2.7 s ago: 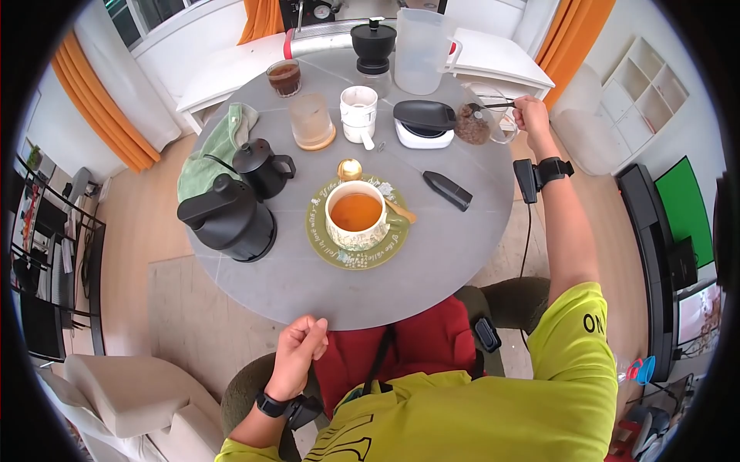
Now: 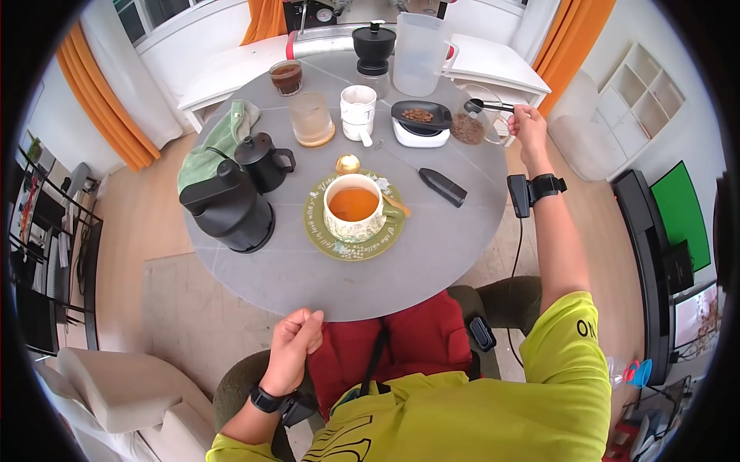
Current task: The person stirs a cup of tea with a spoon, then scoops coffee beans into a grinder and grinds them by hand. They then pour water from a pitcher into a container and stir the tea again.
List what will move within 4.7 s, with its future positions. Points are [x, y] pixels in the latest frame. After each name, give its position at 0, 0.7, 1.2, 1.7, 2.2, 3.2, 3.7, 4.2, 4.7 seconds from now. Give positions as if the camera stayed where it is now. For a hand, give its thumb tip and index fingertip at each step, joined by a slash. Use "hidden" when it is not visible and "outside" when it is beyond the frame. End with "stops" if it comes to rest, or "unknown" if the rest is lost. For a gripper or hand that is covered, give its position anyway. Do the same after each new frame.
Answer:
black manual coffee grinder: [373, 55] [373, 55] [373, 55] [373, 55] [373, 55] [355, 56] [349, 60] stops
right hand: [517, 107]/[513, 108] [444, 128]/[447, 95] [428, 99]/[434, 73] [416, 104]/[418, 77] [370, 77]/[388, 66] [343, 84]/[358, 63] [342, 79]/[358, 71] [356, 102]/[352, 76] [359, 115]/[338, 79]

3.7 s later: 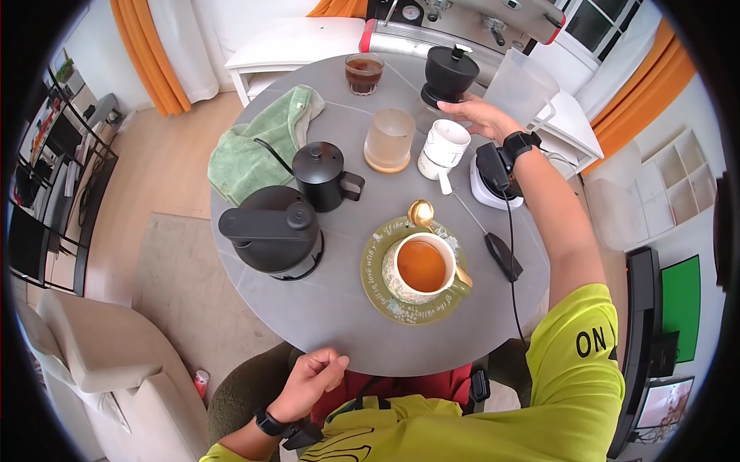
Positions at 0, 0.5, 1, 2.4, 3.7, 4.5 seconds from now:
translucent plastic pitcher: [519, 91] [519, 91] [519, 91] [507, 99] stops
left hand: [344, 360]/[332, 377] [344, 361]/[333, 377] [349, 365]/[337, 382] [349, 363]/[336, 381] [356, 368]/[346, 387] [364, 376]/[351, 393]
right hand: [437, 104]/[448, 96] [455, 147]/[452, 107] [450, 160]/[439, 107] [542, 106]/[540, 107] [534, 178]/[533, 160] [506, 198]/[507, 151]

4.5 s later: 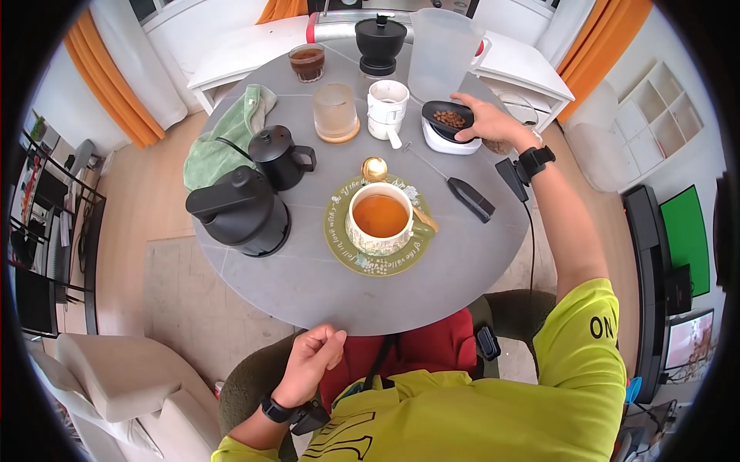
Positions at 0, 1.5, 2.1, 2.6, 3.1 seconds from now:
black oval dosing tray: [449, 118] [482, 10] [452, 112] stops
right hand: [459, 140]/[452, 98] [486, 23]/outside [460, 132]/[459, 89] [460, 130]/[461, 91] [532, 116]/[536, 116]

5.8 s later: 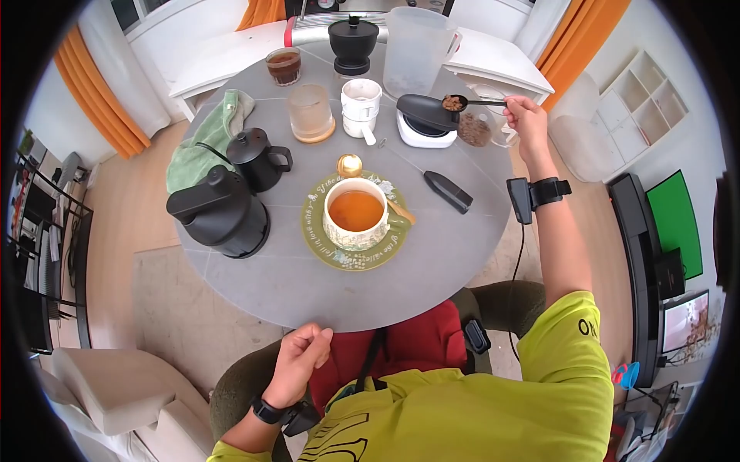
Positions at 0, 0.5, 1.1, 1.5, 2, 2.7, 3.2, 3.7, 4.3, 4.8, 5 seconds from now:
black measuring spoon: [472, 103] [455, 98] [511, 100] [496, 116] stops
right hand: [509, 101]/[504, 99] [482, 97]/[483, 91] [539, 102]/[537, 102] [527, 102]/[531, 104] [436, 132]/[437, 88] [433, 126]/[422, 88] [474, 199]/[463, 205] [474, 205]/[463, 213] [469, 195]/[461, 200] [431, 129]/[423, 86] [427, 131]/[418, 94]

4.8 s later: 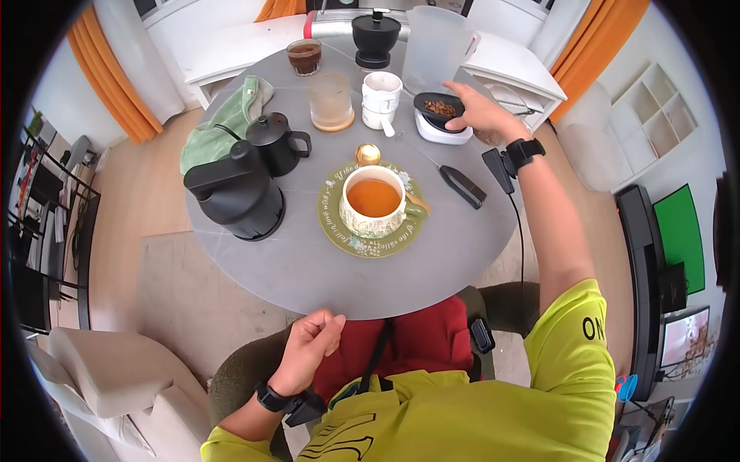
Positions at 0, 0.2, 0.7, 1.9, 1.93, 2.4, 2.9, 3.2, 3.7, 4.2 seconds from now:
black oval dosing tray: [441, 107] [437, 106] [444, 93] [468, 14] [467, 14] [452, 62] [439, 104] [439, 105] [448, 113] [448, 113]
left hand: [341, 319]/[329, 339] [340, 319]/[327, 341] [338, 316]/[327, 337] [331, 312]/[321, 333] [331, 312]/[321, 333] [333, 313]/[323, 334] [338, 317]/[328, 338] [337, 316]/[327, 337] [335, 313]/[325, 333] [323, 283]/[327, 292]
right hand: [450, 125]/[443, 83] [445, 127]/[437, 90] [443, 114]/[448, 79] [478, 25]/outside [478, 25]/outside [452, 72]/[456, 34] [443, 122]/[439, 79] [445, 123]/[443, 81] [470, 183]/[465, 182] [459, 222]/[452, 223]

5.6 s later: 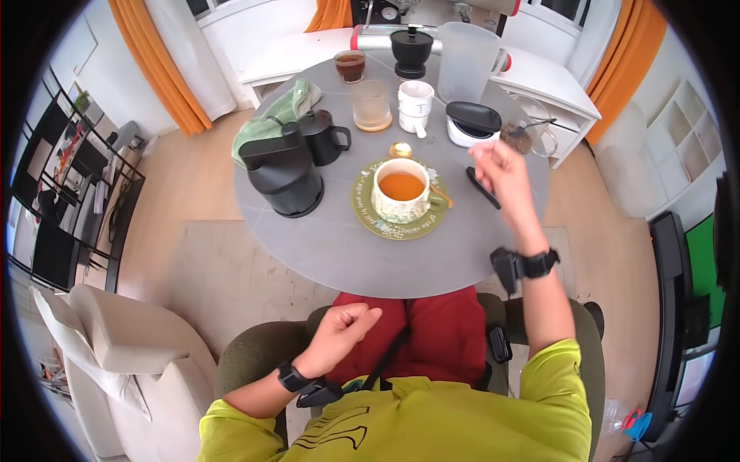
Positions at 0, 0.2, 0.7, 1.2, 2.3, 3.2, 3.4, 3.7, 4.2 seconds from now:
white patterned cup: [415, 97] [415, 97] [413, 96] [377, 66] [367, 79] stops
small white creamer with handle: [413, 121] [413, 121] [413, 121] [413, 121] [413, 121] [411, 115] [413, 115] [416, 101] [387, 34]
left hand: [380, 314]/[360, 334] [379, 316]/[355, 330] [371, 308]/[352, 327] stops
right hand: [476, 153]/[469, 155] [443, 99]/[440, 95] [405, 106]/[420, 72] [367, 71]/[385, 41] [356, 85]/[373, 53] [414, 125]/[415, 142] [416, 126]/[411, 136] [426, 110]/[419, 117] [401, 42]/[402, 54]

